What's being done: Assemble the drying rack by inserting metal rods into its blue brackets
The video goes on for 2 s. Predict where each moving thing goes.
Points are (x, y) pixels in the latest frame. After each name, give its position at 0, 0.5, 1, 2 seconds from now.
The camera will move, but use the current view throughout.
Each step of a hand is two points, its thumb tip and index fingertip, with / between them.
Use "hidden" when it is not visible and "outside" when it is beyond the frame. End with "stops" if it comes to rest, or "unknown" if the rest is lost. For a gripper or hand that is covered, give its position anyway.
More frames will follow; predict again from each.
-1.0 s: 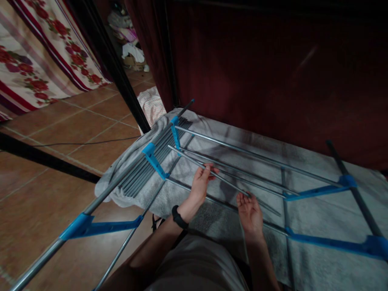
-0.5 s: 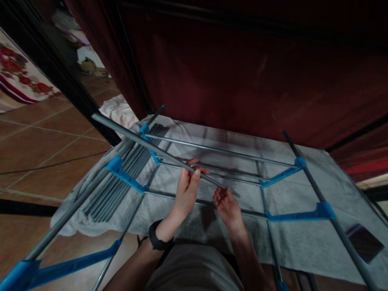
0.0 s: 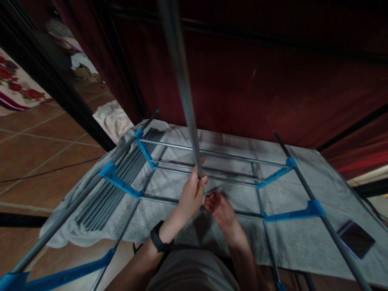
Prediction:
thin grey metal rod: (199, 168) (208, 179) (201, 187) (208, 188)
left hand: (205, 178)/(205, 163) (204, 184)/(212, 177) (192, 191)/(202, 186) (185, 189)/(189, 187)
right hand: (215, 191)/(212, 196) (231, 192)/(230, 192) (235, 194)/(237, 192) (254, 194)/(255, 198)

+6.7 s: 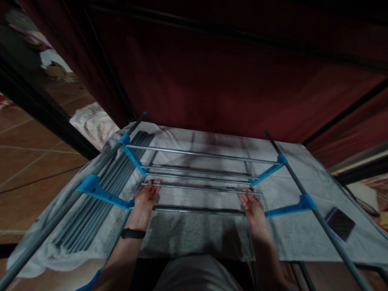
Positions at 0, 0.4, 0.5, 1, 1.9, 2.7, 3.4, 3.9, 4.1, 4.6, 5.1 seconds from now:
left hand: (153, 183)/(152, 183) (153, 184)/(151, 182) (152, 184)/(150, 182) (152, 185)/(151, 181) (153, 184)/(152, 182) (153, 184)/(152, 182) (154, 180)/(151, 180) (168, 182)/(163, 182) (177, 183)/(173, 183) (203, 189)/(197, 188) (196, 187)/(191, 188)
right hand: (248, 194)/(250, 196) (250, 193)/(254, 194) (252, 193)/(256, 194) (257, 194)/(257, 193) (259, 194)/(257, 193) (258, 194)/(257, 194) (252, 193)/(257, 195) (244, 192)/(248, 195) (241, 192)/(246, 194) (230, 193)/(234, 194) (231, 193)/(233, 194)

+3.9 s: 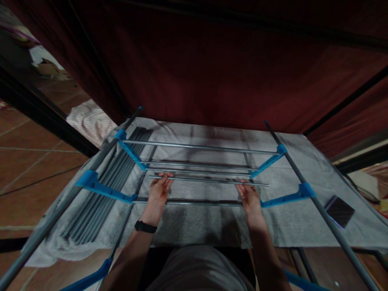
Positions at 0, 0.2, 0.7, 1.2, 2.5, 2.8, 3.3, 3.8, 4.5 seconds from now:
thin grey metal rod: (206, 180) (204, 180) (195, 181) (204, 182) (205, 181) (200, 180) (195, 181) stops
left hand: (168, 176)/(163, 176) (177, 177)/(172, 177) (202, 181)/(197, 181) (196, 180)/(191, 181) (155, 175)/(153, 176) (167, 177)/(164, 177) (174, 181)/(171, 179) (175, 180)/(172, 178) (178, 179)/(173, 182)
right hand: (243, 184)/(248, 186) (240, 184)/(245, 185) (230, 185)/(233, 186) (230, 185)/(233, 186) (246, 183)/(248, 183) (239, 182)/(243, 184) (249, 180)/(249, 182) (258, 181)/(252, 183) (255, 183)/(253, 183)

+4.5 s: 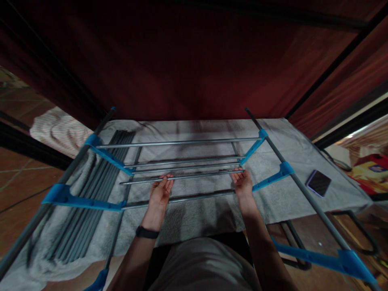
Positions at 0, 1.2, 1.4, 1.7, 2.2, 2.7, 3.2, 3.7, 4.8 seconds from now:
thin grey metal rod: (186, 176) (188, 177) (189, 177) (189, 177) (187, 174) (180, 167) (179, 157) (189, 167) (188, 179)
left hand: (167, 179)/(162, 182) (168, 177)/(164, 182) (170, 178)/(166, 181) (173, 179)/(169, 179) (185, 174)/(181, 175) (201, 169)/(197, 166) (180, 165)/(178, 152) (172, 174)/(183, 167) (174, 185)/(181, 179)
right hand: (243, 171)/(241, 170) (228, 171)/(233, 173) (225, 173)/(231, 175) (223, 173)/(228, 176) (222, 174)/(226, 174) (213, 174)/(216, 172) (217, 176)/(218, 174) (224, 175)/(226, 171) (236, 170)/(240, 174)

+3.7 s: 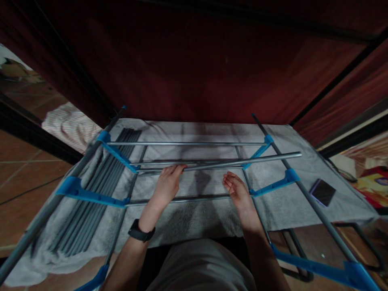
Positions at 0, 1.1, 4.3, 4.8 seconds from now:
thin grey metal rod: (194, 168) (191, 180) (193, 179) (194, 179)
left hand: (177, 174)/(188, 168) (177, 185)/(184, 180) (151, 176)/(146, 182) (154, 177)/(148, 180)
right hand: (228, 178)/(230, 174) (240, 174)/(243, 179) unknown

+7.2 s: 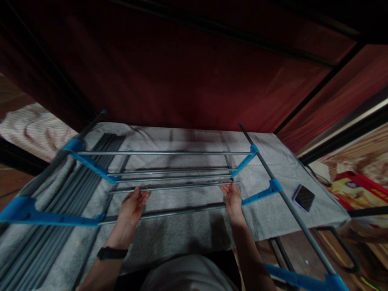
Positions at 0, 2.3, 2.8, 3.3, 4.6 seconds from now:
left hand: (139, 191)/(138, 191) (126, 189)/(113, 189) (125, 190)/(112, 189) (144, 191)/(137, 192) (156, 192)/(148, 193)

